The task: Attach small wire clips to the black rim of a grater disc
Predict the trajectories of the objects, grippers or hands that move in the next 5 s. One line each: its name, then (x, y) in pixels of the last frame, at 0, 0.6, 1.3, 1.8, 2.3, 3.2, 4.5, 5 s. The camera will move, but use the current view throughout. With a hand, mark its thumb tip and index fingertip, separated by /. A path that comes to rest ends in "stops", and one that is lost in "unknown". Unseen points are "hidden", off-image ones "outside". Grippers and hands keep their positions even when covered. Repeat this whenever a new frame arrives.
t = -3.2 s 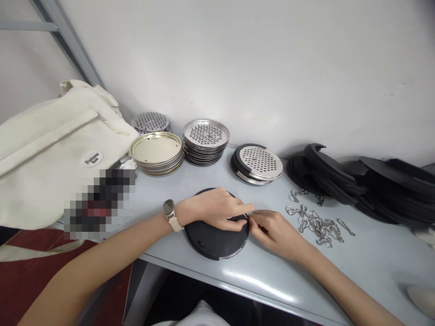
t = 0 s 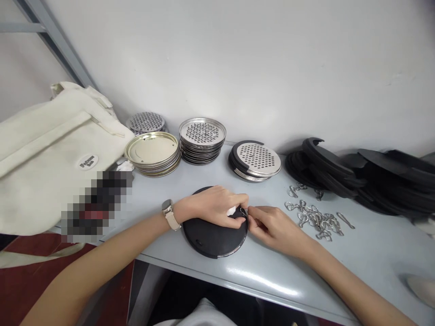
left hand: (241, 221)/(240, 210) (240, 221)/(240, 211) (240, 220)/(241, 213) (242, 219)/(239, 209) (240, 217)/(236, 210) (240, 217)/(236, 210) (240, 214)/(237, 205) (240, 212)/(236, 206)

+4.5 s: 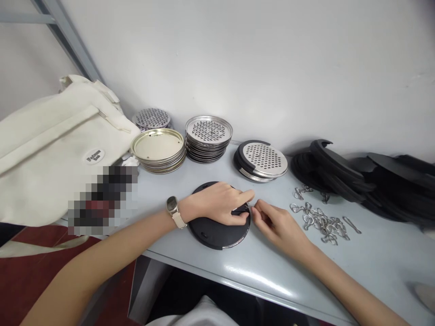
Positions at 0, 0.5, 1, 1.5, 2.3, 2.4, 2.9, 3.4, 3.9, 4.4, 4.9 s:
small metal wire clip: (250, 206) (251, 208) (252, 208) (252, 206) (251, 207) (252, 208) (251, 208) (249, 208) (247, 219) (248, 224) (247, 223)
grater disc with black plastic cover: (219, 216) (219, 216) (219, 215) (219, 215) (221, 219) (223, 221) (223, 221) (220, 220) (213, 228) stops
left hand: (246, 214)/(243, 205) (245, 212)/(242, 206) (246, 213)/(243, 206) (245, 212)/(242, 208) (244, 214)/(238, 211) (245, 214)/(240, 212) (247, 214)/(244, 207) (244, 217)/(242, 212) (238, 225)/(246, 220) (241, 229)/(246, 220) (248, 217)/(241, 216)
right hand: (254, 213)/(263, 223) (251, 217)/(261, 227) (252, 216)/(256, 216) (252, 215)/(261, 223) (253, 211)/(259, 220) (254, 211)/(261, 221) (255, 213)/(259, 222) (253, 215)/(254, 223) (250, 229)/(249, 235) (254, 231)/(252, 239) (254, 233)/(250, 233)

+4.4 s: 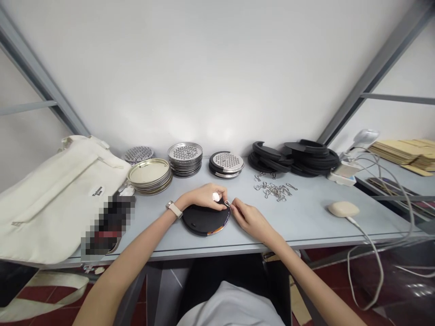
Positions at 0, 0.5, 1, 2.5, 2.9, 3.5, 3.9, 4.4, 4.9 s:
left hand: (225, 208)/(227, 202) (227, 199)/(223, 202) (225, 200)/(221, 201) (223, 209)/(225, 202) stops

